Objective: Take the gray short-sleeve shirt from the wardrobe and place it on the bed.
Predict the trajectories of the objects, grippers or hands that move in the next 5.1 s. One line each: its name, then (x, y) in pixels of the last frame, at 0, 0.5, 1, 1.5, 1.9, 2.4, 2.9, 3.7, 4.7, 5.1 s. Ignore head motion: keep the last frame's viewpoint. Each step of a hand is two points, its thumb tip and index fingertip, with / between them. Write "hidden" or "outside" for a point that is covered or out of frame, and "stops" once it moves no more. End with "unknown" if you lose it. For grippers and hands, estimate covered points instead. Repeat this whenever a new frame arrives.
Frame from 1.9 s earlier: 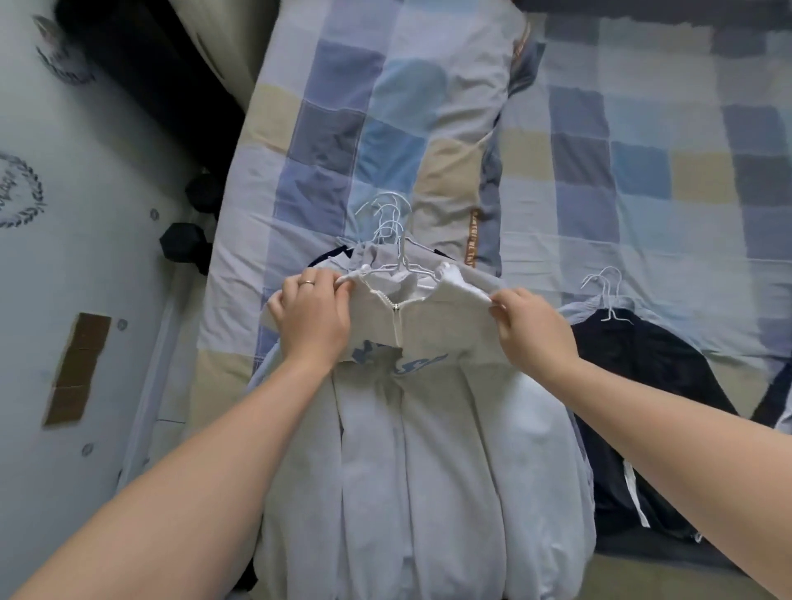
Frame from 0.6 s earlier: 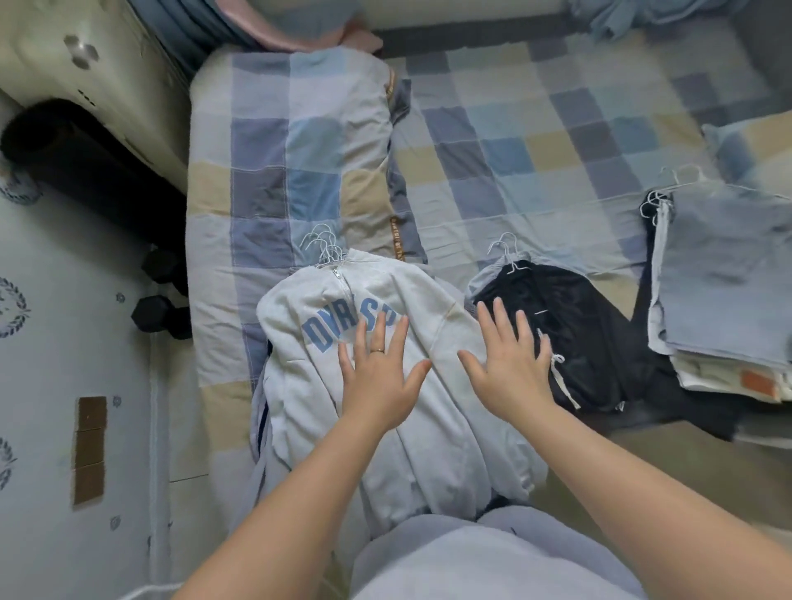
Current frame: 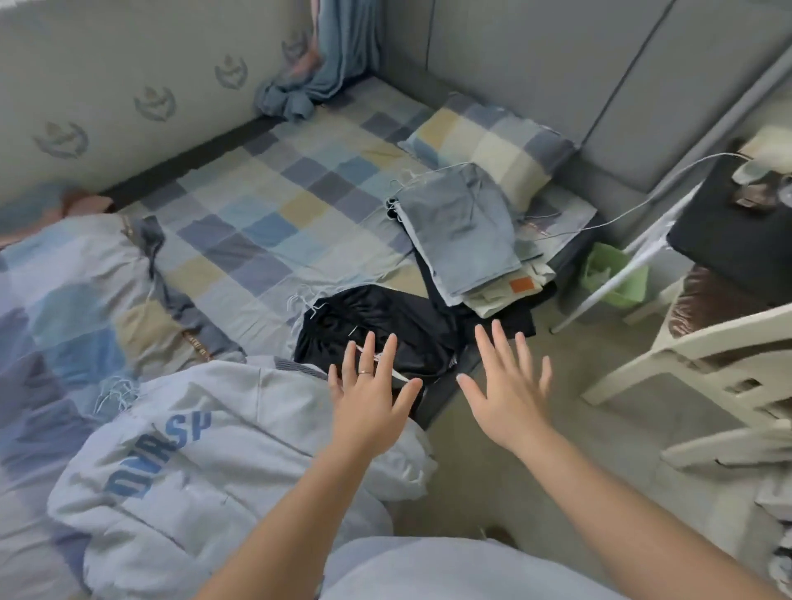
left hand: (414, 375)/(390, 332) outside/(768, 373) outside unknown
right hand: (463, 370)/(482, 322) outside outside unknown

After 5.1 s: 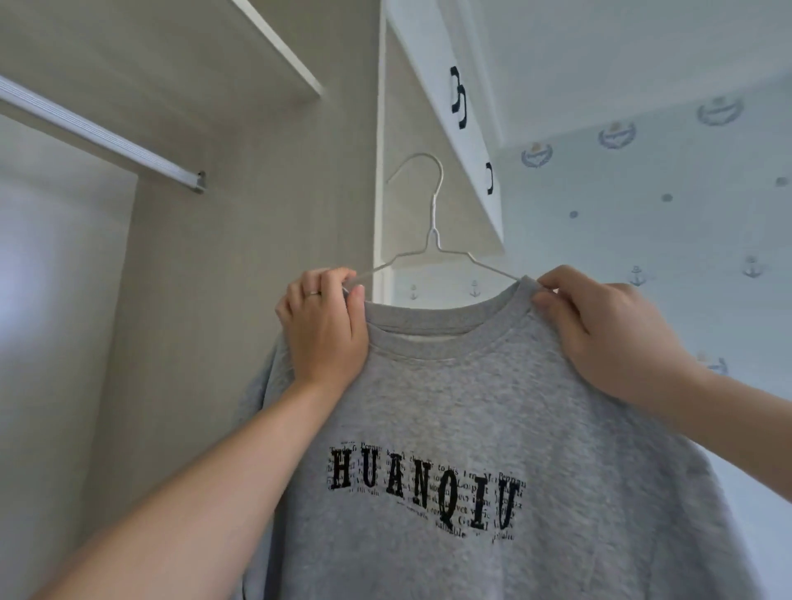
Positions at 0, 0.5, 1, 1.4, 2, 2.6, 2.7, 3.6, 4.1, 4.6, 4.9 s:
gray HUANQIU shirt on a hanger: (445, 520) outside outside outside outside outside outside hidden outside stops
left hand: (354, 287)/(349, 281) (671, 367)/(656, 374) outside outside outside outside outside outside outside unknown
right hand: (540, 292)/(533, 295) outside outside outside unknown

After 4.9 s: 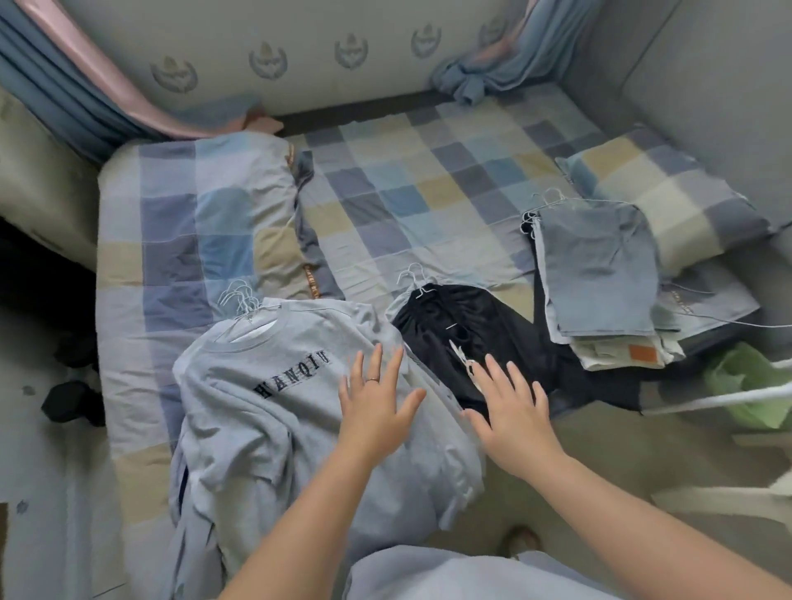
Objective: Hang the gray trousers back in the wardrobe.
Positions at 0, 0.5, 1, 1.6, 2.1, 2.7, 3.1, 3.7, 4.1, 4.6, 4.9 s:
gray trousers on a hanger: (599, 267) (599, 267) (599, 267) (599, 267) (599, 267) (599, 267) (587, 267) (603, 247) (644, 242) (731, 213) outside
left hand: (419, 385)/(399, 344) (654, 424)/(623, 374) (772, 406)/(739, 357) (750, 276)/(721, 246) (691, 228)/(660, 214) (579, 215)/(565, 204) (552, 208)/(542, 206) (568, 183)/(568, 187) (610, 161)/(610, 166) (732, 128)/(732, 131) outside
right hand: (468, 404)/(478, 358) (717, 460)/(721, 414) outside outside (751, 224)/(747, 205) (619, 202)/(617, 191) (593, 205)/(591, 200) (628, 178)/(628, 184) (687, 157)/(682, 163) outside outside

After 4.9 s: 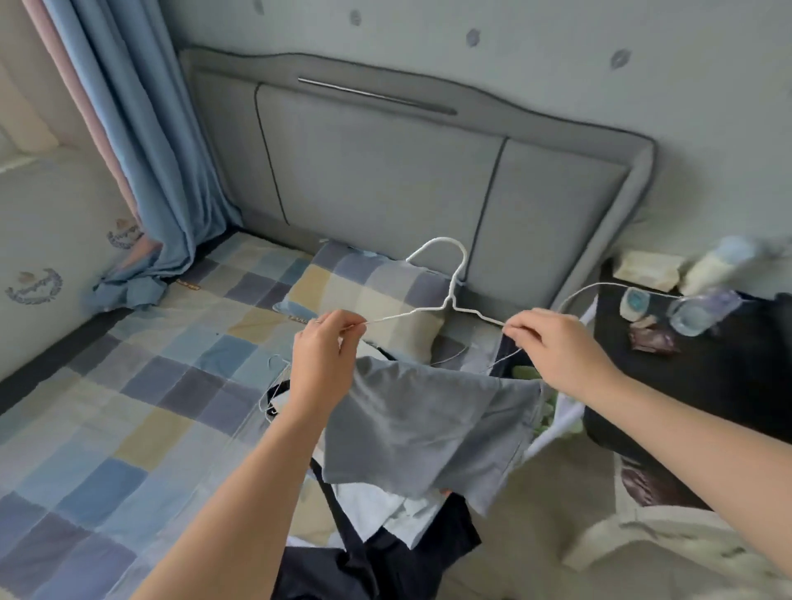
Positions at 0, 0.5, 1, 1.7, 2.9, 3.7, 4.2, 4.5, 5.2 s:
gray trousers on a hanger: (427, 427) (582, 544) outside outside hidden hidden hidden hidden hidden
left hand: (357, 326)/(364, 327) (587, 399)/(592, 404) outside unknown
right hand: (510, 329)/(503, 334) outside unknown

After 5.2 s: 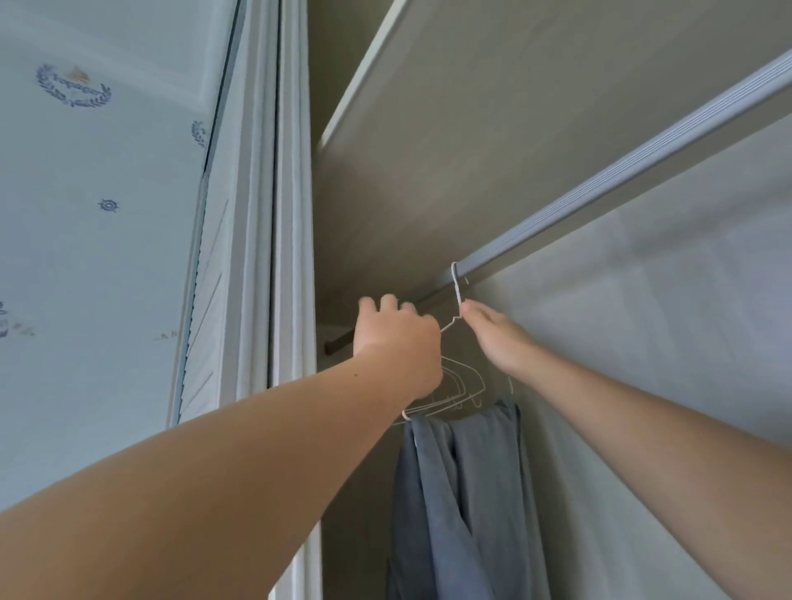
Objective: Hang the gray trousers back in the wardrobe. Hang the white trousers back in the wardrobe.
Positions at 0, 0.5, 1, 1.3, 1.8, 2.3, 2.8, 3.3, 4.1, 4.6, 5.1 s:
gray trousers on a hanger: (464, 513) outside stops
left hand: (429, 350)/(417, 323) (159, 374)/(159, 247) unknown
right hand: (463, 302)/(459, 298) (285, 371)/(321, 286) unknown

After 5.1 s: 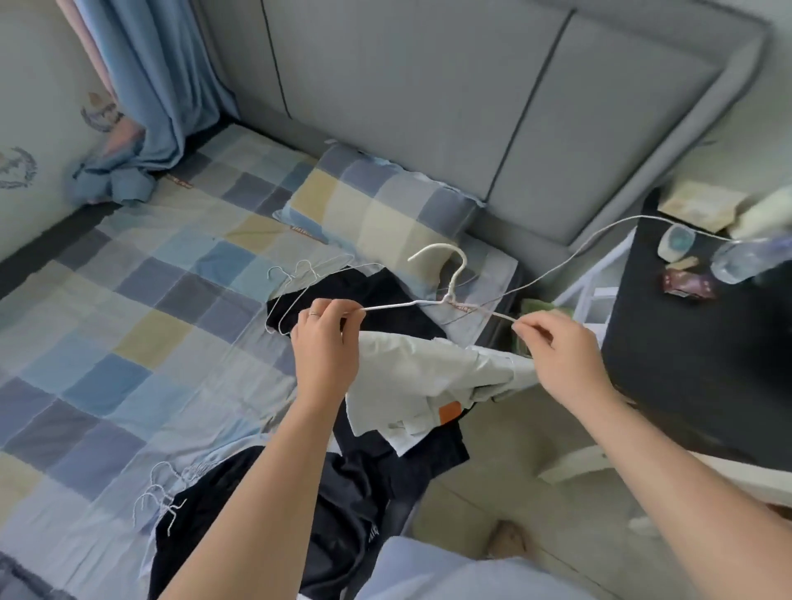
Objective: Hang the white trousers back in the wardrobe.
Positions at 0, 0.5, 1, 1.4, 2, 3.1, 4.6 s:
white trousers with an orange patch on a hanger: (421, 384) (644, 570) outside outside outside hidden hidden
left hand: (355, 312)/(360, 313) (598, 399)/(599, 397) outside unknown
right hand: (519, 325)/(513, 327) outside unknown

